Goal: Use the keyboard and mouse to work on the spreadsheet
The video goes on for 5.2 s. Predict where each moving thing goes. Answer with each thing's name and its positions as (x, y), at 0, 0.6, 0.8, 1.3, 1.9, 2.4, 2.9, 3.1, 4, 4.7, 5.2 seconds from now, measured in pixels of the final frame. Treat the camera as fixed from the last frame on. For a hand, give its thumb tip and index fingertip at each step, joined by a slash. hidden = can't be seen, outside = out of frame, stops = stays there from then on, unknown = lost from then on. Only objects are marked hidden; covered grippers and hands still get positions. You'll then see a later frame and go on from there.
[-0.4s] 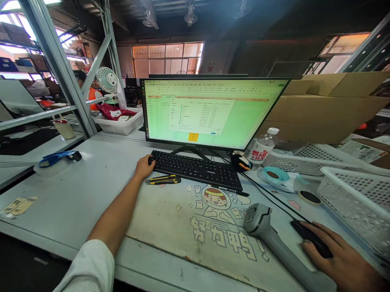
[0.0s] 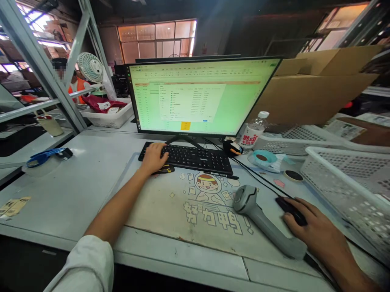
left hand: (166, 154)/(167, 147) (208, 166)/(200, 155) (208, 165)/(199, 154) (219, 168)/(212, 156) (216, 165)/(215, 158) (226, 169)/(217, 154) (226, 168)/(219, 154) (228, 169)/(224, 161) (229, 168)/(223, 159) (218, 163)/(205, 153) (219, 163)/(206, 153)

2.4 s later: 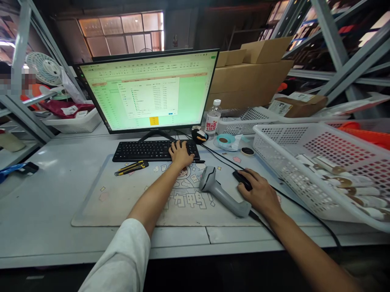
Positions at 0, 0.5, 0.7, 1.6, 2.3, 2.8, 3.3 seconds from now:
left hand: (193, 155)/(186, 143) (193, 154)/(187, 143) (195, 154)/(193, 148) (195, 153)/(191, 146) (186, 151)/(176, 143) stops

